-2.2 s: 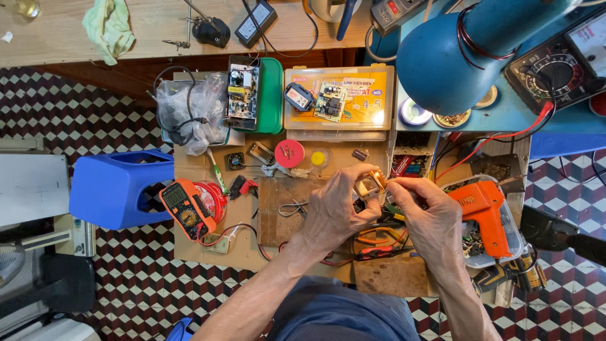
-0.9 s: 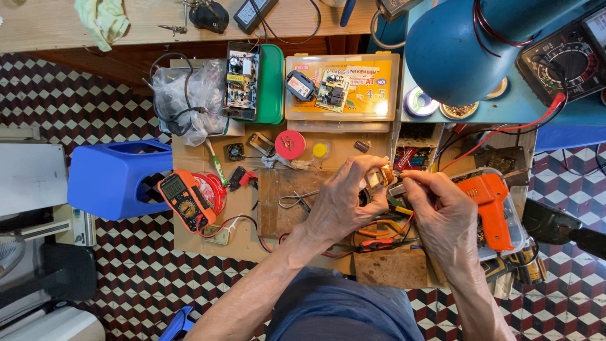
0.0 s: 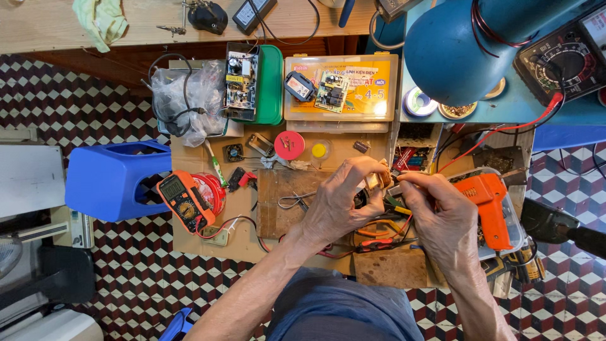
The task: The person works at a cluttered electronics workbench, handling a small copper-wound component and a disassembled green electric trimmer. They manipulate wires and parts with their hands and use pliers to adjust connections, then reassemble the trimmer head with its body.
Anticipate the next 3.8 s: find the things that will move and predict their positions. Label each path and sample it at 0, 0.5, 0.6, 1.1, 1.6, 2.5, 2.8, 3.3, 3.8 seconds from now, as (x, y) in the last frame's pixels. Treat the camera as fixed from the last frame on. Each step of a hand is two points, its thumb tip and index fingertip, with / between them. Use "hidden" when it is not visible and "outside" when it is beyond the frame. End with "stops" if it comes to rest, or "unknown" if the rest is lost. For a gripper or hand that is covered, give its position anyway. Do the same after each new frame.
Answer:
small white plastic coil bobbin: (377, 181) (377, 179) (376, 179) (378, 186) (378, 195) (377, 201) (377, 199) (376, 192) (383, 195)
left hand: (379, 194)/(380, 167) (379, 193)/(373, 161) (379, 193)/(374, 161) (379, 198)/(382, 172) (377, 204)/(384, 182) (378, 213)/(388, 189) (380, 215)/(379, 172) (384, 204)/(369, 173) (389, 207)/(382, 181)
right hand: (405, 187)/(403, 177) (404, 189)/(404, 179) (405, 189)/(403, 179) (408, 187)/(401, 179) (400, 183)/(398, 178) (399, 192)/(400, 183) (399, 190)/(398, 182) (401, 195)/(396, 182) (406, 205)/(403, 188)

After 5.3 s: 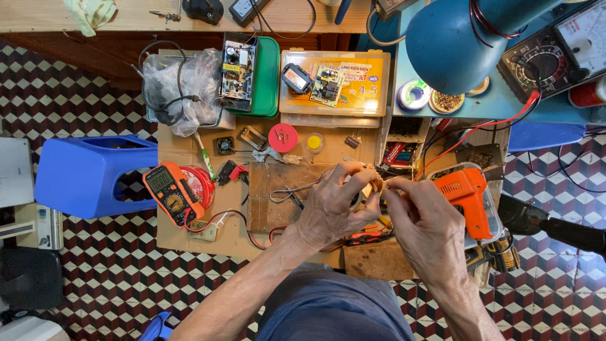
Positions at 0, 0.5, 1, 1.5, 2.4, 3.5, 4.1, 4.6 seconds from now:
small white plastic coil bobbin: (372, 188) (371, 191) (370, 193) (360, 187) (353, 179) (289, 198) (262, 206) (285, 207)
small brown square board: (378, 260) (378, 260) (378, 260) (378, 260) (378, 260) (378, 260) (378, 260) (390, 271)
left hand: (375, 198)/(373, 175) (373, 203)/(373, 178) (373, 204)/(371, 177) (353, 194)/(355, 168) (346, 169)/(348, 155) (275, 194)/(275, 176) (246, 204)/(245, 188) (270, 207)/(268, 189)
right hand: (388, 196)/(391, 184) (394, 184)/(397, 176) (392, 181)/(394, 178) (373, 185)/(370, 186) (378, 189)/(380, 187) (352, 242)/(347, 242) (364, 260)/(372, 237) (420, 239)/(426, 229)

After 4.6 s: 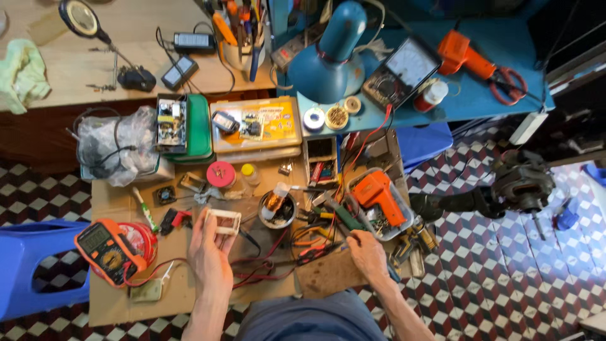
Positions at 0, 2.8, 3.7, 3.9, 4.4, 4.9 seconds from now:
small white plastic coil bobbin: (223, 223) (314, 173) (298, 159) (297, 158) (293, 160) (280, 157)
red-handled scissors: (500, 83) hidden (345, 218) (338, 211) (329, 208) (349, 243)
left hand: (208, 221)/(207, 211) (300, 172)/(295, 166) (290, 156)/(284, 145) (290, 155)/(285, 145) (289, 157)/(281, 147) (270, 150)/(266, 144)
right hand: (349, 238)/(353, 230) (442, 105)/(454, 96) (332, 227)/(336, 234) (325, 220)/(330, 226) (315, 216)/(322, 222) (343, 256)/(360, 244)

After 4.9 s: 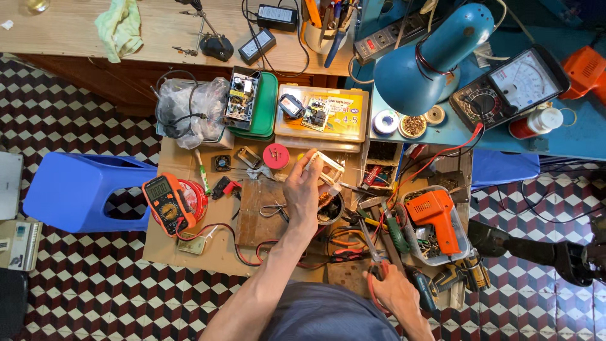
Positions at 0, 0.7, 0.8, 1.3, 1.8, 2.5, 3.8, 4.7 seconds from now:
small white plastic coil bobbin: (328, 169) (342, 188) (340, 187) (340, 188) (337, 187) (319, 184) (282, 208) (403, 268)
red-handled scissors: (376, 262) (363, 250) stops
white spool of copper wire: (327, 197) hidden hidden hidden hidden hidden (320, 197) (430, 295)
left hand: (318, 161)/(316, 151) (338, 183)/(338, 169) (335, 182)/(335, 169) (338, 185)/(337, 170) (332, 182)/(332, 168) (301, 176)/(304, 166) (271, 199)/(277, 190) (406, 266)/(409, 247)
right hand: (367, 273)/(387, 264) (364, 201)/(361, 192) (366, 201)/(363, 192) (362, 195)/(360, 185) (358, 201)/(360, 192) (353, 197)/(366, 170) (312, 201)/(321, 190) (453, 310)/(443, 279)

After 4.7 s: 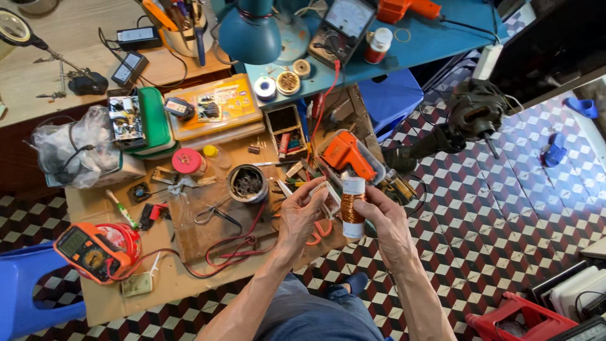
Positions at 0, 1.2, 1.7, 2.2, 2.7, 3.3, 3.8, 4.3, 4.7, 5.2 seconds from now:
small white plastic coil bobbin: (327, 197) (248, 101) (246, 92) (238, 98) (231, 101) stops
white spool of copper wire: (353, 207) (261, 132) (233, 88) (240, 86) (221, 67) (242, 70) (244, 105) (251, 122) (257, 134) (264, 150)
left hand: (322, 191)/(324, 178) (248, 91)/(244, 87) (243, 86)/(243, 85) (235, 97)/(237, 93) (195, 67)/(194, 54) (258, 98)/(243, 57) (257, 133)/(253, 93) (260, 163)/(266, 161) (251, 172)/(257, 170) (260, 151)/(271, 146)
right hand: (361, 202)/(353, 187) (268, 137)/(277, 132) (241, 100)/(254, 93) (245, 97)/(259, 92) (241, 88)/(247, 68) (302, 180)/(319, 162) (293, 184)/(308, 170) (303, 213)/(318, 200) (310, 239)/(329, 226) (313, 224)/(332, 210)

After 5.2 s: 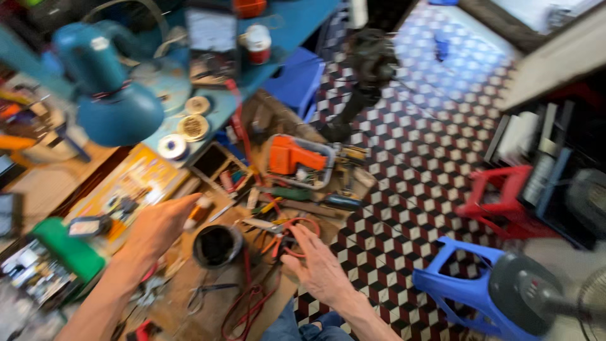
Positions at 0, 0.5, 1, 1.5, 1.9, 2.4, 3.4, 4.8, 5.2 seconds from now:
dark fan motor on a stand: (363, 93) (363, 93) (363, 93) (363, 93) (363, 93) (363, 93) (363, 93) (336, 109) (389, 82)
left hand: (189, 215)/(196, 201) (333, 228)/(361, 222) (406, 217)/(409, 220) (383, 206)/(383, 226) (313, 274)/(326, 280) (332, 313)/(350, 299) outside (344, 289)/(351, 282) (348, 295)/(355, 285)
right hand: (287, 256)/(294, 225) (363, 244)/(356, 223) (484, 237)/(440, 225) (421, 199)/(399, 205) (381, 261)/(361, 272) (387, 314)/(368, 324) outside/(354, 339) (319, 136)/(324, 123) (356, 123)/(361, 119)

